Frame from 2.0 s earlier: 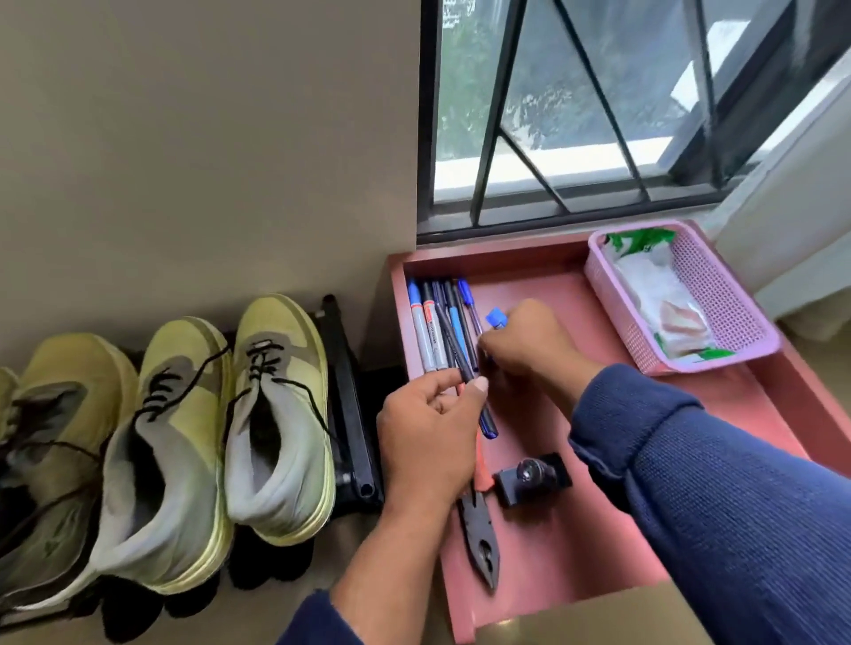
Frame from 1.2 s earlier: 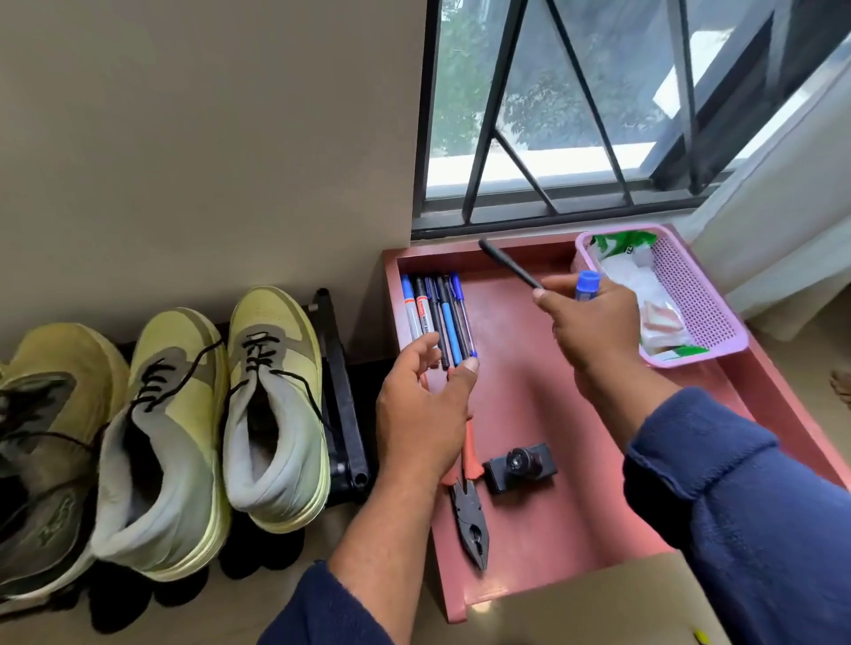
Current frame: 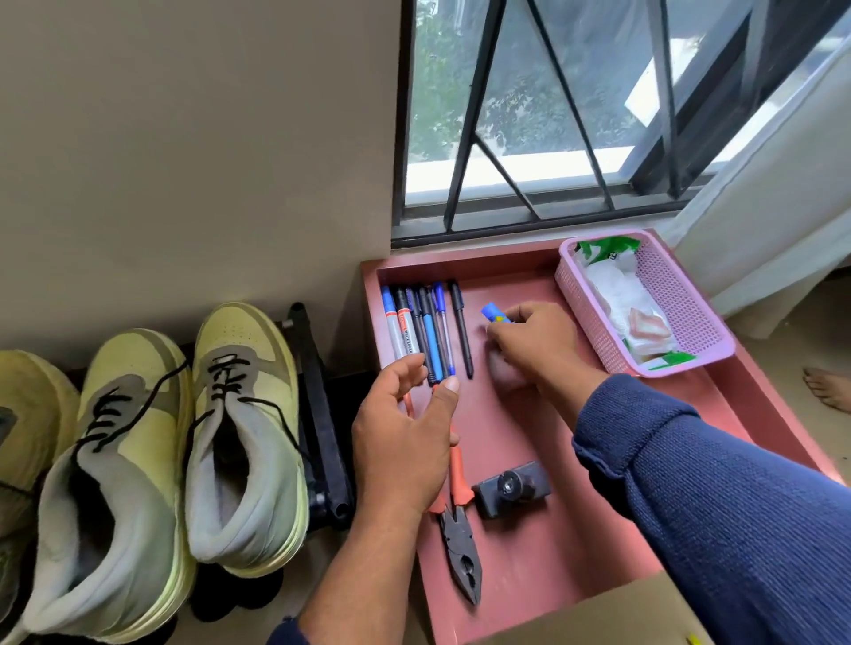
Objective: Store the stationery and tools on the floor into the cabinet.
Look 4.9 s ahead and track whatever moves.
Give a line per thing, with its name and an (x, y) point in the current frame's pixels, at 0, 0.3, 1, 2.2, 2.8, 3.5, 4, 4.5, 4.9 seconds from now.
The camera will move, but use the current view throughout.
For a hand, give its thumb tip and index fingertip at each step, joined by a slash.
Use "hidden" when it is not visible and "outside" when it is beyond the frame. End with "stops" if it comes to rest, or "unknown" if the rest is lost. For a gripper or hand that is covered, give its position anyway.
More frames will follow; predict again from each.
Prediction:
blue glue stick: (497, 317) (519, 292) (542, 294) (549, 282) (561, 277) (564, 284) stops
blue glue stick with yellow cap: (694, 640) (694, 640) (694, 640) (694, 640) (694, 640) (694, 640) (694, 640) outside outside
left hand: (449, 378)/(426, 355) (451, 375)/(431, 356) (454, 374)/(434, 355) (474, 376)/(443, 353) (471, 383)/(441, 359) (811, 621)/(776, 569) outside outside outside
right hand: (488, 329)/(495, 334) (504, 294)/(524, 289) (538, 296)/(548, 313) (558, 303)/(554, 296) (547, 296)/(550, 296) outside outside outside outside

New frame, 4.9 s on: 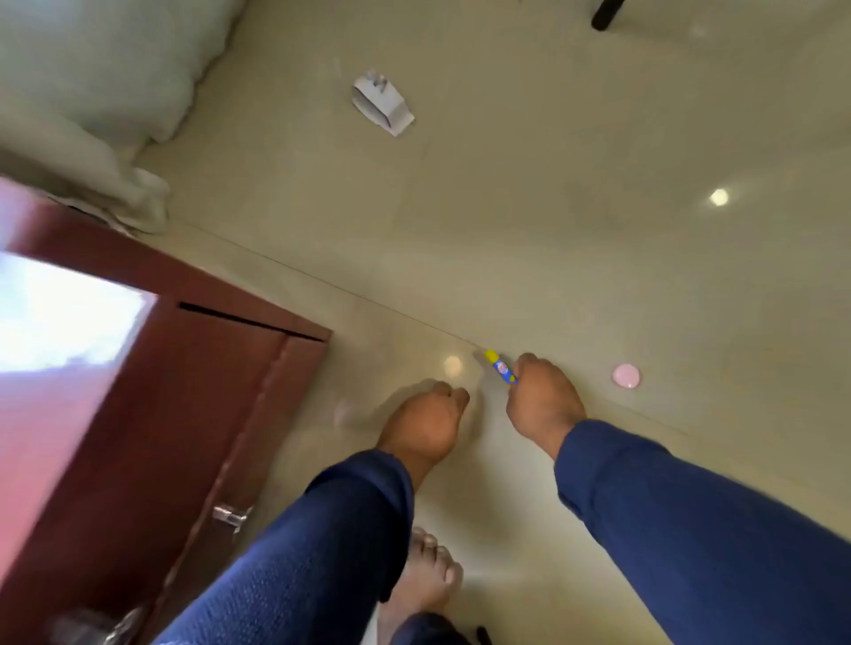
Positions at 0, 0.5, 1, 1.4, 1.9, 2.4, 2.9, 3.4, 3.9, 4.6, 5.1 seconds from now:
blue glue stick with yellow cap: (501, 367) (339, 486) hidden outside outside outside stops
small eraser in orange sleeve: (430, 503) outside hidden hidden hidden hidden outside outside stops
small round pink container: (626, 376) (626, 376) (626, 376) (626, 376) (626, 376) (626, 376) (626, 376) (626, 376) (626, 376) (562, 394) (377, 402)
left hand: (445, 413)/(451, 405) outside unknown
right hand: (521, 388)/(523, 381) (386, 524)/(359, 558) unknown

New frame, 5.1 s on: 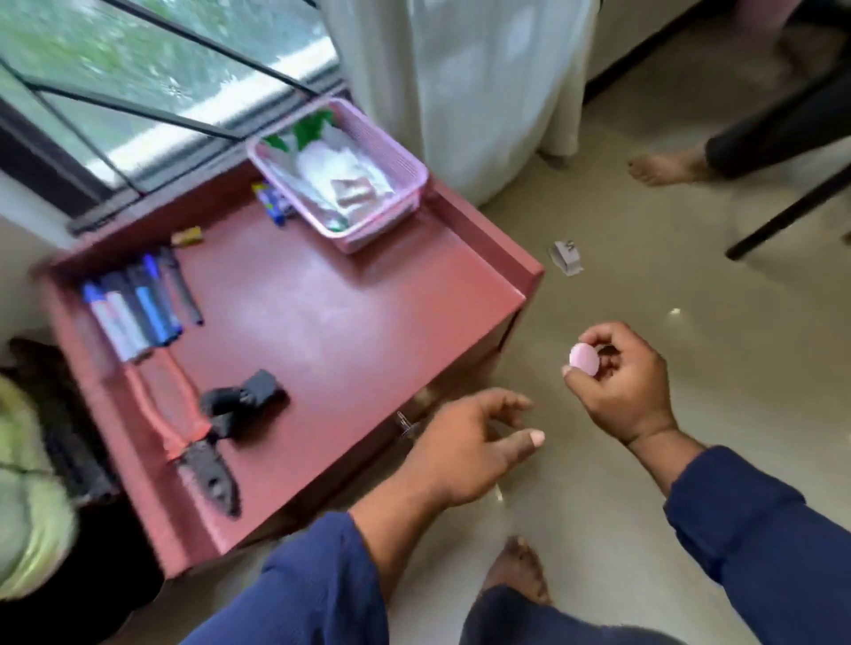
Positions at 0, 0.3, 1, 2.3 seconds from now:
small round pink container: (584, 359) (397, 300) (229, 247) (226, 220)
left hand: (540, 434)/(531, 407) (315, 371)/(312, 333) (169, 315)/(135, 297) (172, 317)/(149, 302)
right hand: (567, 369)/(578, 350) (366, 312)/(385, 283) (202, 254)/(202, 239) (225, 237)/(225, 235)

